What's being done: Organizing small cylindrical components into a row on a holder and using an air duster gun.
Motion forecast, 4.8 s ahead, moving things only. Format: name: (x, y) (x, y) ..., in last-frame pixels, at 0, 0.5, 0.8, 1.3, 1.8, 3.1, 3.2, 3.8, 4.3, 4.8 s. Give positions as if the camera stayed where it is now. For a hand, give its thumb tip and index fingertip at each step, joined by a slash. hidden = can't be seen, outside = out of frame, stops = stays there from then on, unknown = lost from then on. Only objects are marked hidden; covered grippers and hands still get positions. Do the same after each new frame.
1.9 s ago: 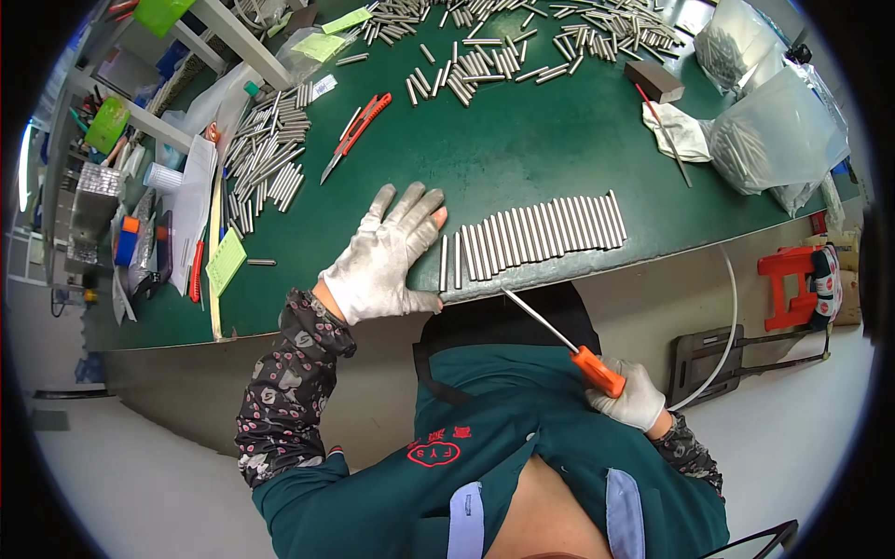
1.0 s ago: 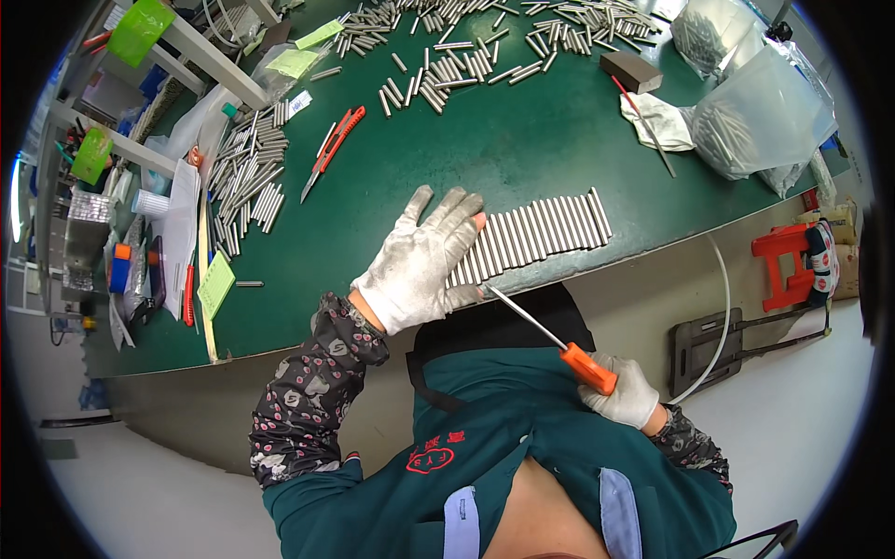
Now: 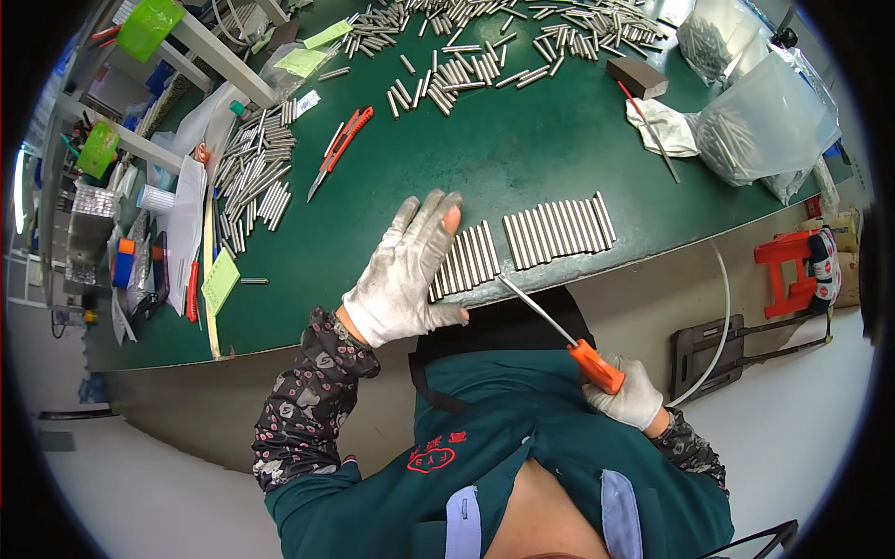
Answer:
orange air duster gun: (596, 366) (596, 365) (596, 371) (595, 372) (586, 375) (607, 369) (610, 367) (630, 362) (633, 371) (625, 369)
left hand: (474, 327)/(468, 213) (476, 297)/(475, 196) (479, 298)/(477, 197) (480, 294)/(480, 194) (469, 339)/(475, 224) unknown
right hand: (585, 392)/(587, 379) (588, 389)/(589, 376) (590, 391)/(589, 376) (592, 394)/(594, 383) (583, 395)/(584, 380) (595, 394)/(598, 384) (598, 389)/(600, 379) (612, 388)/(614, 379) (613, 394)/(618, 385) (609, 394)/(610, 378)

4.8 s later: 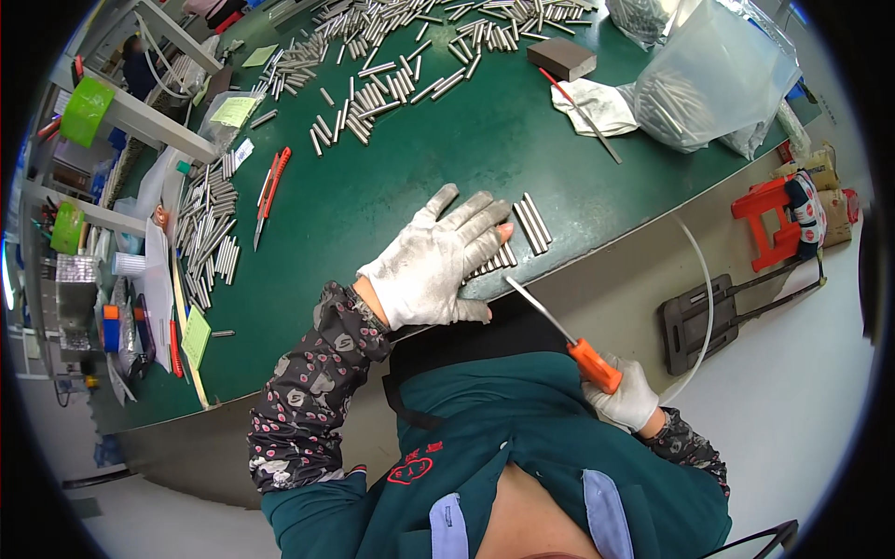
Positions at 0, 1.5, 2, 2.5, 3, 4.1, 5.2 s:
orange air duster gun: (594, 365) (638, 326) (613, 61) (593, 78) stops
row of small metal tubes: (461, 256) (456, 257) (441, 260) (435, 268) (439, 263) (452, 255) (441, 264)
left hand: (486, 327)/(506, 224) (511, 304)/(521, 203) (421, 293)/(413, 194) (400, 350)/(358, 270) (397, 340)/(362, 268) (465, 368)/(444, 294) (521, 363)/(526, 285)
right hand: (586, 390)/(585, 373) (619, 352)/(618, 332) (614, 87)/(630, 67) (579, 185)/(583, 141) (533, 268)/(543, 243) (537, 318)/(534, 262) (541, 307)/(538, 258)

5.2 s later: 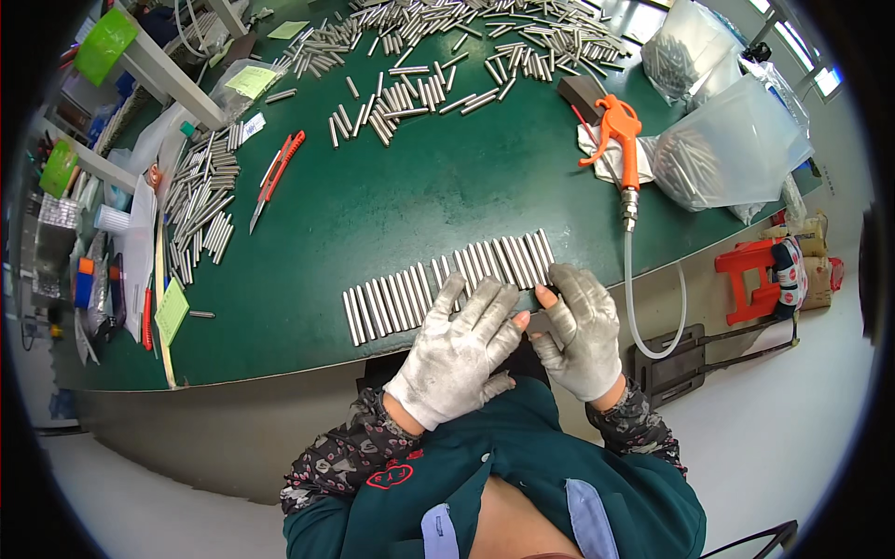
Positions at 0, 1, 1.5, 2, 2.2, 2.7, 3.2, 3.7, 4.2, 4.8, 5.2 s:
row of small metal tubes: (450, 282) (454, 279) (465, 280) (480, 301) (480, 301) (480, 301) (480, 301) (471, 279) (470, 281) (457, 281) (449, 286)
single small metal tube: hidden hidden (470, 250) (485, 272) (469, 260) (475, 255) (482, 255) (569, 241) hidden hidden hidden
left hand: (505, 387)/(523, 314) (460, 278)/(460, 231) (462, 258)/(469, 235) (460, 248)/(455, 239) (459, 251)/(456, 241) (462, 252)/(457, 240) (450, 248)/(444, 236) (459, 321)/(444, 237) (493, 304)/(481, 231) (500, 410)/(543, 341) (428, 371)/(399, 291)
right hand: (533, 336)/(540, 290) (498, 341)/(495, 296) (501, 333)/(488, 293) (476, 302)/(497, 252) (470, 272)/(481, 262) (491, 246)/(478, 244) (513, 258)/(503, 243) (582, 259)/(586, 262) (560, 283)/(562, 275) (562, 285)/(563, 272) (512, 319)/(519, 259)

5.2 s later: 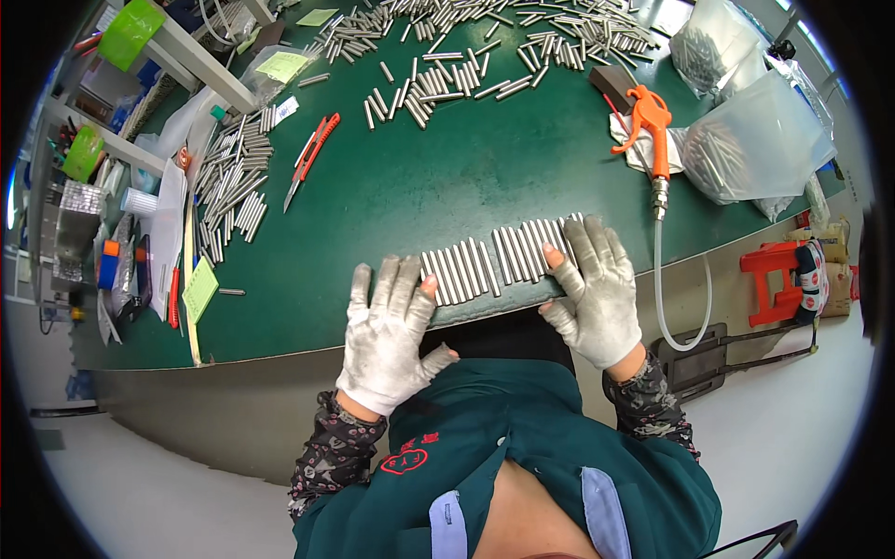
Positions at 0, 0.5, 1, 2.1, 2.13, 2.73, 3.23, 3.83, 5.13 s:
row of small metal tubes: (485, 266) (497, 263) (479, 249) (462, 263) (471, 261) (466, 268) (472, 268) (482, 264) (496, 259)
left hand: (458, 352)/(433, 272) (505, 387)/(534, 322) (492, 371)/(508, 307) (434, 345)/(415, 271) (448, 351)/(439, 278) (433, 371)/(426, 302) (419, 350)/(387, 286) (447, 357)/(430, 290) (471, 318)/(454, 229)
right hand: (543, 304)/(552, 244) (548, 307)/(552, 247) (523, 298)/(527, 239) (521, 309)/(533, 235) (522, 311)/(533, 239) (487, 338)/(486, 261) (546, 306)/(565, 235) (549, 307)/(561, 242) (668, 190)/(692, 179)

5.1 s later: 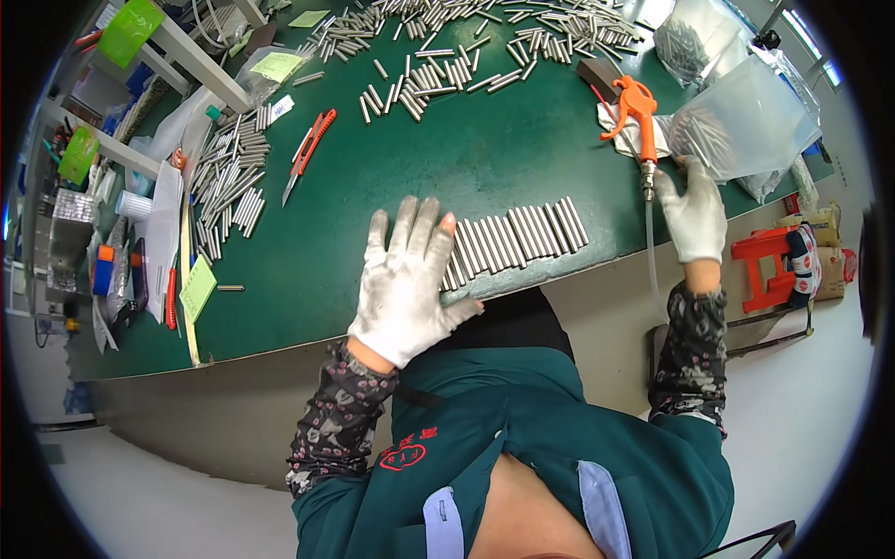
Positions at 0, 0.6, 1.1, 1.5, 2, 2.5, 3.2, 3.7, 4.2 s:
orange air duster gun: (636, 103) (635, 101) (664, 161) (582, 290) (593, 350) (594, 354) (609, 361) (625, 356) (620, 363)
left hand: (470, 305)/(450, 217) (489, 276)/(459, 213) (409, 236)/(341, 148) (510, 284)/(473, 150) (460, 334)/(463, 230) unknown
right hand: (656, 174)/(679, 163) (638, 148)/(646, 152) (677, 224)/(647, 200) (594, 360)/(547, 311) (586, 385)/(584, 365) (583, 390)/(582, 370) (593, 387)/(595, 374) (604, 377)/(605, 364) (602, 382)/(603, 367)

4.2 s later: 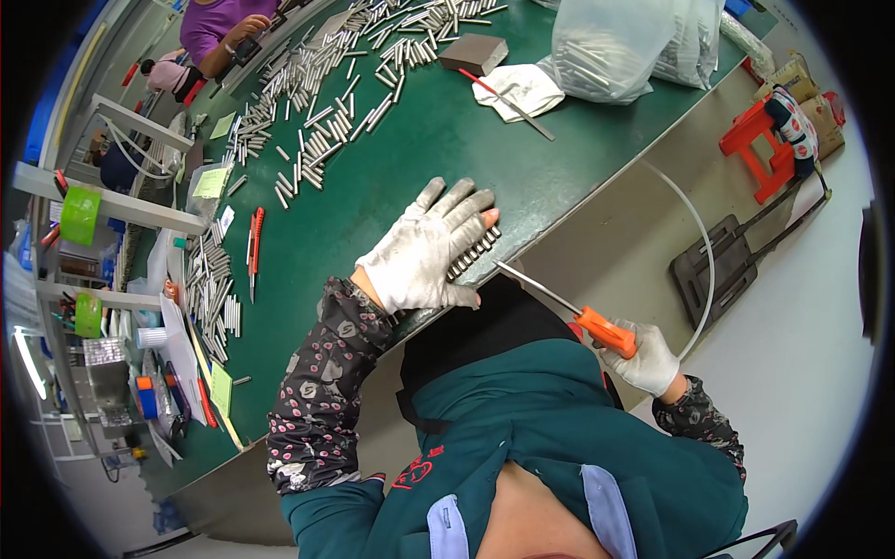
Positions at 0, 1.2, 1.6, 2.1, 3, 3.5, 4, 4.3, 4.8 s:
orange air duster gun: (606, 331) (585, 353) (587, 352) (570, 367) (554, 365) (539, 379) (528, 381) (547, 347) (550, 57)
right hand: (602, 353)/(601, 337) (595, 370)/(595, 358) (593, 370)/(597, 361) (584, 379)/(581, 366) (571, 377)/(571, 369) (564, 382)/(554, 366) (554, 386)/(540, 371) (562, 364)/(557, 347) (564, 90)/(565, 60)

